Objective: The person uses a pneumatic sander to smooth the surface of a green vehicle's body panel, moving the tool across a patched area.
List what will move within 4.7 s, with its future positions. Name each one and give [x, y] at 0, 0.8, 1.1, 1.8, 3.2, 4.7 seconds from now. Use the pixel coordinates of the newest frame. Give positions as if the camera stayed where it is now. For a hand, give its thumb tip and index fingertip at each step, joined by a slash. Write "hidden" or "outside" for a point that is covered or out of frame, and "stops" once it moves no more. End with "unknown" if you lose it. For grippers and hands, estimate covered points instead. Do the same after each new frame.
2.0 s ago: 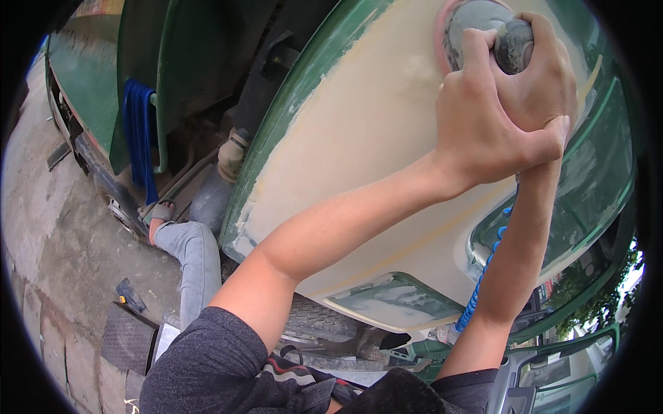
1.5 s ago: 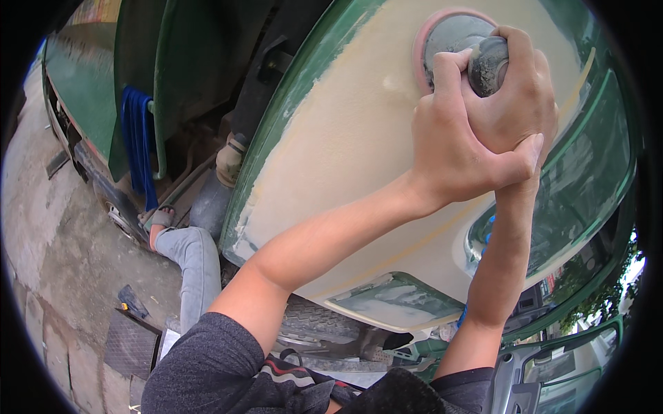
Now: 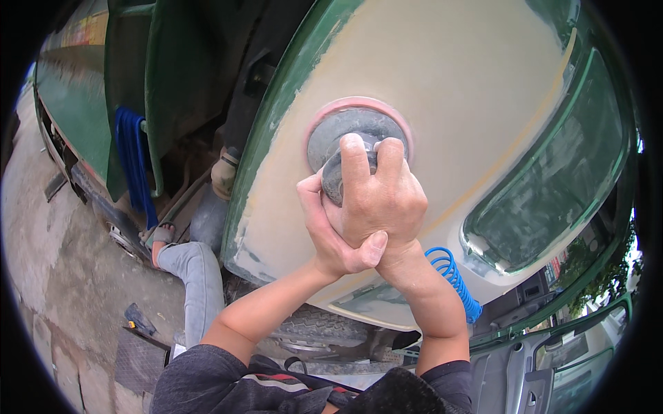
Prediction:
pneumatic orbital sander with pink disc: [357, 157] [454, 114] [508, 113] [419, 68] [458, 32] outside
left hand: [387, 242]/[334, 166] [489, 193]/[443, 119] [537, 177]/[507, 112] [459, 134]/[397, 68] [521, 91]/[461, 39] [476, 10]/outside
right hand: [337, 172]/[350, 143] [434, 126]/[466, 106] [498, 114]/[527, 97] [400, 77]/[428, 55] [445, 48]/[468, 36] outside

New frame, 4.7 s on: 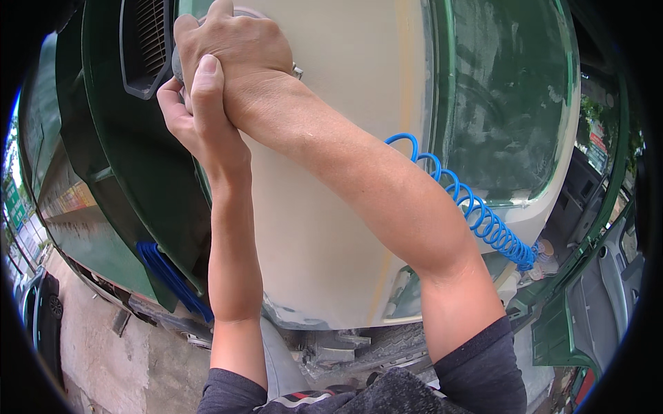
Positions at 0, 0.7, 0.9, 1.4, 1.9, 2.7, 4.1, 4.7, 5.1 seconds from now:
pneumatic orbital sander with pink disc: [223, 50] [292, 47] [252, 66] [322, 56] [266, 84] [314, 81] [296, 83] [289, 98] [218, 119]
left hand: [209, 57]/[200, 63] [345, 57]/[293, 50] [249, 80]/[231, 83] [373, 70]/[319, 60] [299, 97]/[261, 91] [344, 106]/[296, 92] [325, 107]/[276, 94] [331, 129]/[281, 108] [191, 159]/[189, 144]
right hand: [200, 69]/[207, 37] [308, 63]/[318, 32] [239, 86]/[246, 55] unknown

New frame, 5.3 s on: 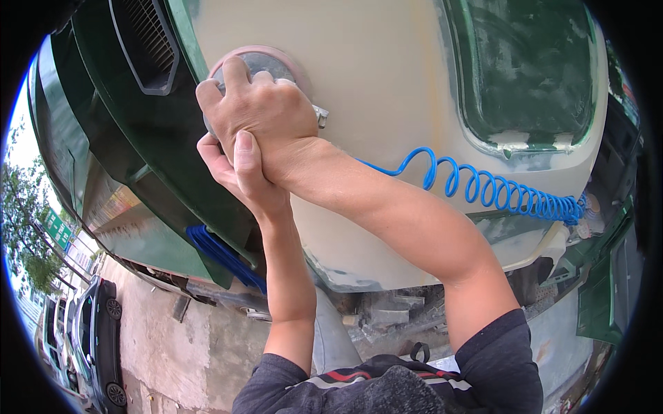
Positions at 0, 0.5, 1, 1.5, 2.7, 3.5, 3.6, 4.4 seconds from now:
pneumatic orbital sander with pink disc: [259, 91] [361, 34] [266, 103] [310, 89] [251, 134] [301, 71] [294, 76] [299, 62]
left hand: [243, 129]/[232, 118] [441, 60]/[367, 39] [267, 147]/[244, 128] [321, 124]/[282, 110] [259, 182]/[241, 162] [344, 108]/[298, 94] [329, 113]/[286, 100] [334, 96]/[294, 92]
right hand: [227, 125]/[230, 95] [365, 57]/[376, 26] [250, 127]/[246, 102] [287, 109]/[291, 80] [243, 157]/[240, 133] [301, 95]/[307, 61] [288, 99]/[294, 67] [296, 85]/[302, 57]

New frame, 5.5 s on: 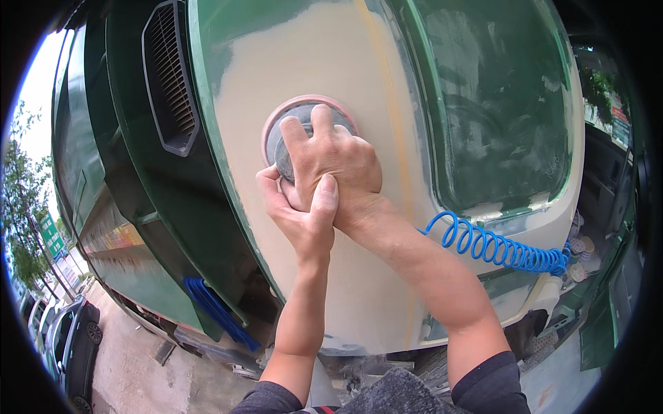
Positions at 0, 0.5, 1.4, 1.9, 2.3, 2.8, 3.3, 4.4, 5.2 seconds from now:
pneumatic orbital sander with pink disc: [309, 145] [339, 117] [341, 95] [337, 108] [346, 120] [354, 143] [358, 160] [350, 161] [359, 193]
left hand: [333, 172]/[295, 159] [357, 145]/[314, 133] [322, 109]/[307, 92] [311, 135]/[296, 105] [333, 147]/[315, 122] [352, 177]/[318, 152] [367, 209]/[323, 178] [371, 202]/[327, 177] [387, 240]/[334, 207]
right hand: [294, 163]/[306, 131] [315, 136]/[328, 101] [294, 119]/[306, 89] [290, 124]/[305, 96] [299, 139]/[314, 116] [306, 158]/[324, 138] [316, 180]/[336, 162] [328, 180]/[344, 154] [341, 212]/[351, 187]

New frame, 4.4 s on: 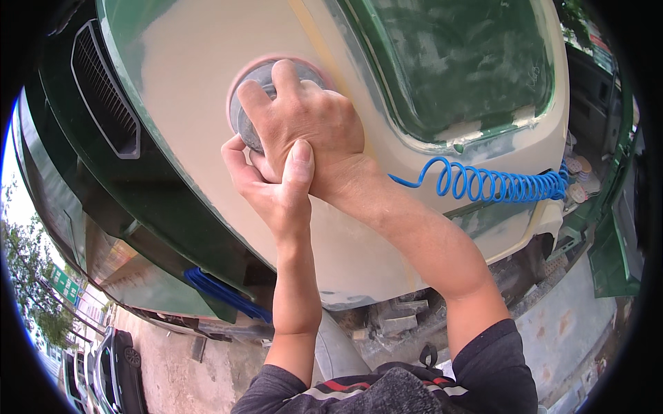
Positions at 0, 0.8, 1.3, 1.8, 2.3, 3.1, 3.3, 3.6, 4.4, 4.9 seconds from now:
pneumatic orbital sander with pink disc: [280, 112] [299, 143] [272, 96] [247, 85] [232, 67] [296, 183] [346, 236] [233, 73] [321, 212] outside
left hand: [308, 151]/[263, 136] [338, 188]/[280, 165] [324, 131]/[269, 121] [319, 100]/[260, 95] [305, 60]/[260, 71] [370, 209]/[303, 188] [398, 267]/[343, 241] [283, 55]/[241, 64] [380, 251]/[319, 209] outside/[251, 3]
right hand: [266, 139]/[270, 107] [289, 167]/[287, 139] [280, 119]/[274, 90] [260, 103]/[248, 64] [254, 100]/[238, 65] [310, 187]/[286, 167] [349, 240]/[333, 231] [251, 69]/[222, 37] [335, 217]/[313, 206] outside

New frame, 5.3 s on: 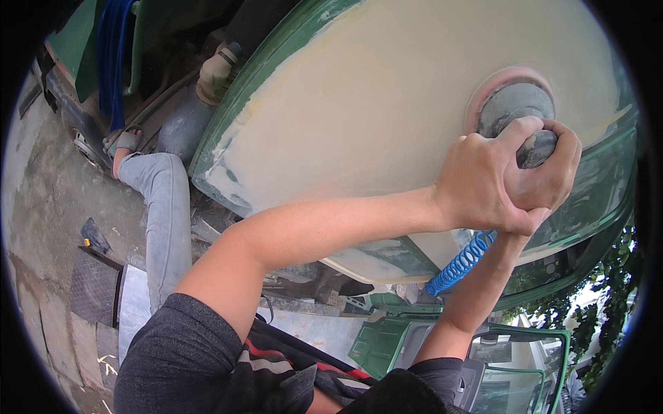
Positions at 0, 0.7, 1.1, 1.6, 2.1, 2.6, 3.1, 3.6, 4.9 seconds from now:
pneumatic orbital sander with pink disc: [520, 122] [366, 183] [546, 98] [520, 87] [354, 166] [566, 75] [485, 77] [325, 135] [328, 142]
left hand: [533, 210]/[529, 122] [372, 262]/[357, 182] [565, 181]/[554, 106] [536, 183]/[529, 89] [352, 247]/[333, 160] [596, 157]/[585, 91] [503, 171]/[480, 52] [336, 225]/[313, 125] [335, 228]/[302, 130]
right hand: [514, 126]/[543, 118] [361, 190]/[369, 180] [541, 95]/[568, 93] [509, 91]/[542, 85] [337, 172]/[349, 166] [559, 70]/[587, 71] [467, 73]/[495, 70] [307, 143]/[316, 134] [302, 151]/[308, 138]

